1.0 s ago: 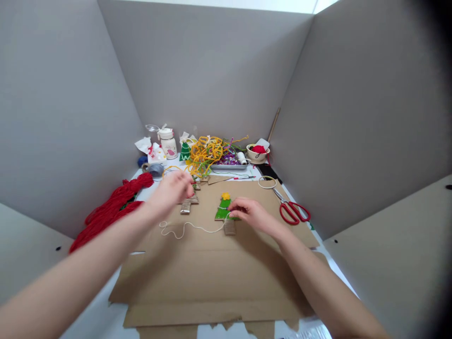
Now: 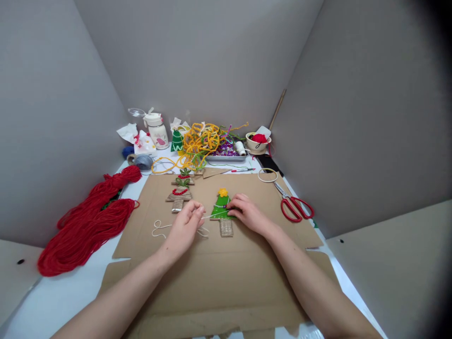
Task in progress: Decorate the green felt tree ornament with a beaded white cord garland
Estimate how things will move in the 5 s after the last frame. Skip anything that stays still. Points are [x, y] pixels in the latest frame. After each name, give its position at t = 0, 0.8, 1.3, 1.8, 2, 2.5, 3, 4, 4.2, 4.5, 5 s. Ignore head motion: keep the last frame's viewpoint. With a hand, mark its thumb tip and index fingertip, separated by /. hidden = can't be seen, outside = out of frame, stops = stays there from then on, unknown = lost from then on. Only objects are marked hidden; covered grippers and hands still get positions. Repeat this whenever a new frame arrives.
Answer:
white cord: [203, 223] [198, 216] [203, 214] [192, 227] [195, 216] [194, 212] stops
left hand: [207, 207]/[205, 213] [193, 205]/[194, 206] [210, 225]/[211, 229] [217, 237]/[220, 235] [203, 225]/[208, 216] [202, 226]/[209, 213] [194, 220]/[211, 212] stops
right hand: [229, 212]/[228, 210] [240, 207]/[237, 207] [231, 230]/[225, 227] [218, 242]/[218, 244] [228, 232]/[226, 236] [227, 233]/[221, 232] [220, 243]/[213, 240] stops

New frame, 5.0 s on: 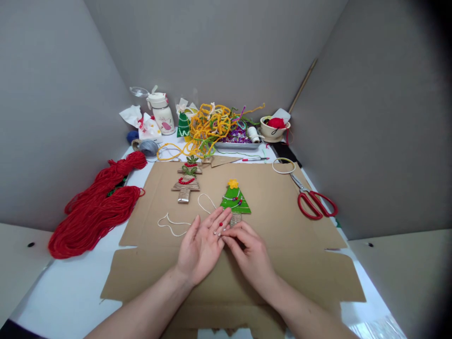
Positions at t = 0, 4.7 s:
white cord: [198, 206] [266, 225]
left hand: [200, 214]/[223, 207] [247, 127]/[244, 128]
right hand: [227, 237]/[221, 237] [268, 211]/[265, 217]

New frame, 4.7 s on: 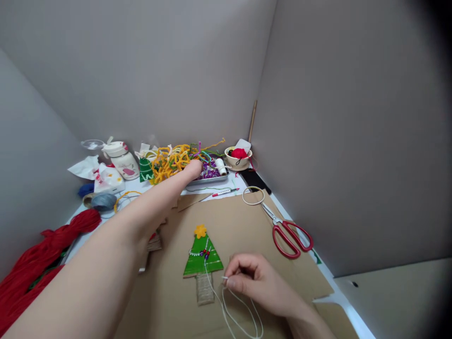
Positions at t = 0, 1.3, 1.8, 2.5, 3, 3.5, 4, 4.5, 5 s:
white cord: [227, 306] [220, 296] [219, 295] [218, 291] [218, 292] [218, 294] [223, 315] [223, 326] [185, 310]
right hand: [226, 283]/[229, 287] [220, 291]/[221, 291] [220, 295]/[221, 295] [220, 296]/[221, 295] [220, 294]/[220, 294] [220, 292]/[220, 294] [218, 289]/[221, 292] [213, 307]/[220, 304] [193, 300]/[186, 290]

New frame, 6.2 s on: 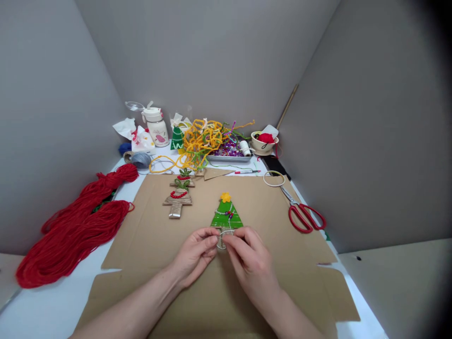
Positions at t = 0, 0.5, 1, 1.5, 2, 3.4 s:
white cord: [222, 239] [223, 237] [222, 237] [239, 246] [224, 238] [225, 237]
left hand: [218, 238]/[217, 235] [219, 242]/[220, 241] [226, 258]/[227, 259] [215, 236]/[224, 230] [212, 234]/[215, 239] [219, 242]/[219, 243]
right hand: [230, 243]/[221, 242] [221, 248]/[223, 241] [226, 247]/[226, 253] [247, 232]/[242, 233] [232, 242]/[226, 242] [224, 247]/[221, 244]

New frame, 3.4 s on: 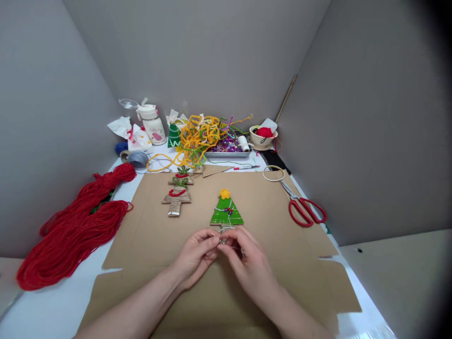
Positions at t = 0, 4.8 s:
white cord: [225, 234] [280, 115]
left hand: [218, 239]/[219, 240] [221, 224]/[225, 213]

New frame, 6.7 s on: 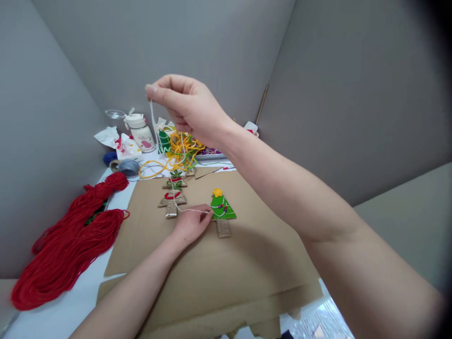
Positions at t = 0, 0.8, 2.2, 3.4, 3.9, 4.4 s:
white cord: [168, 165] [179, 166] [242, 287] [225, 258] [225, 254] [224, 252]
left hand: [211, 212]/[213, 215] [212, 213]/[214, 213] [207, 215]/[212, 210] [203, 201]/[205, 200] [200, 203]/[203, 196] [199, 197]/[203, 197]
right hand: [149, 89]/[156, 100] [175, 95]/[180, 109] unknown

